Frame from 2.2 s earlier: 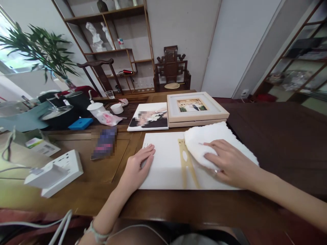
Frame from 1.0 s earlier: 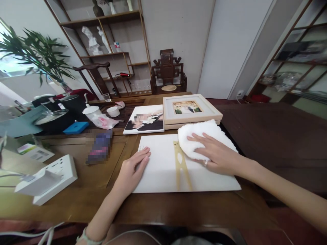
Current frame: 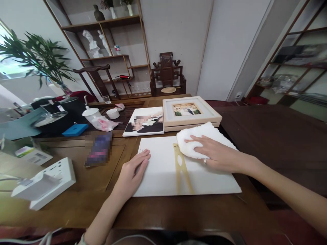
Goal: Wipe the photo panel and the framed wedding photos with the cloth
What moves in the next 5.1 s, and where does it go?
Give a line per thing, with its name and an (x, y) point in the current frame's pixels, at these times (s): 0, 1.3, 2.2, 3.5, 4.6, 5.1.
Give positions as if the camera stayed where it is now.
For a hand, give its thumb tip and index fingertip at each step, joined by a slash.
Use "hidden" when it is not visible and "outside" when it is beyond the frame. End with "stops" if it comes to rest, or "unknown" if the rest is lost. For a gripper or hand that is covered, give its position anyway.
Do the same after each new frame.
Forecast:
white fluffy cloth: (203, 140) (188, 149) (176, 144) (169, 168) (206, 141) (242, 119)
right hand: (208, 160)/(195, 160) (187, 170)/(172, 167) (169, 164)/(157, 155) (186, 186)/(171, 188) (199, 143)/(189, 144) (239, 135)/(220, 131)

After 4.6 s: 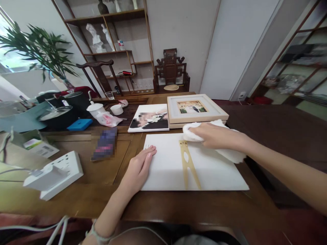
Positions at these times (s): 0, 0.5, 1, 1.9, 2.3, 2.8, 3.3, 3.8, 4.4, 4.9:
white fluffy cloth: (214, 137) (254, 115) (210, 138) (225, 156) (215, 144) (229, 167) (204, 139) (194, 152) (190, 178) (174, 147)
right hand: (206, 139)/(196, 141) (250, 132)/(229, 128) (212, 156)/(198, 154) (230, 184)/(212, 184) (215, 161)/(201, 160) (240, 188)/(217, 191) (196, 150)/(188, 151) (194, 176)/(182, 176) (188, 217)/(175, 211) (165, 171)/(157, 166)

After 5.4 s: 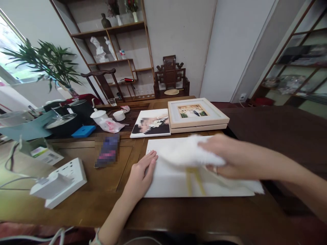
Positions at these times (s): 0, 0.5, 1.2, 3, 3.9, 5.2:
white fluffy cloth: (197, 153) (165, 141) (243, 142) hidden (206, 167) (181, 167)
left hand: (156, 161)/(160, 157) (156, 160)/(159, 167) (156, 161)/(160, 157) stops
right hand: (214, 162)/(199, 162) (159, 152)/(151, 152) (237, 135)/(223, 135) unknown

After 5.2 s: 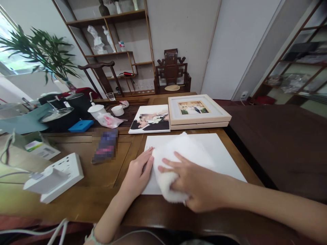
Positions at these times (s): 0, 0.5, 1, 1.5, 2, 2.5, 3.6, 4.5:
white fluffy cloth: (180, 165) (181, 146) (181, 175) (167, 135) (192, 135) (224, 134) (210, 142) (196, 159)
left hand: (154, 158)/(160, 154) (151, 157)/(155, 148) (152, 158)/(158, 154) (153, 159)/(157, 165) (154, 158)/(159, 156) stops
right hand: (185, 200)/(171, 196) (173, 163)/(166, 159) (207, 194)/(190, 202) (162, 147)/(156, 149) (194, 146)/(184, 146) (235, 141)/(225, 141) (213, 161)/(199, 159) (200, 188)/(183, 187)

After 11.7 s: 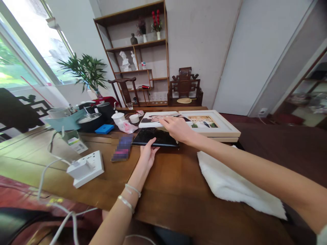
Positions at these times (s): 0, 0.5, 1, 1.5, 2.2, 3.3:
dark bridal photo panel with white back and stand: (156, 137) (149, 136) (154, 137) (158, 137) (163, 137) (163, 138)
left hand: (156, 138)/(151, 135) (159, 134)/(155, 132) (148, 134)/(155, 130) (148, 130)/(156, 129) (159, 130)/(159, 133) (159, 132)/(159, 136)
right hand: (167, 125)/(159, 121) (159, 129)/(154, 125) (156, 136)/(154, 129) (156, 135)/(155, 130) (160, 139)/(157, 129) (223, 124)/(227, 125)

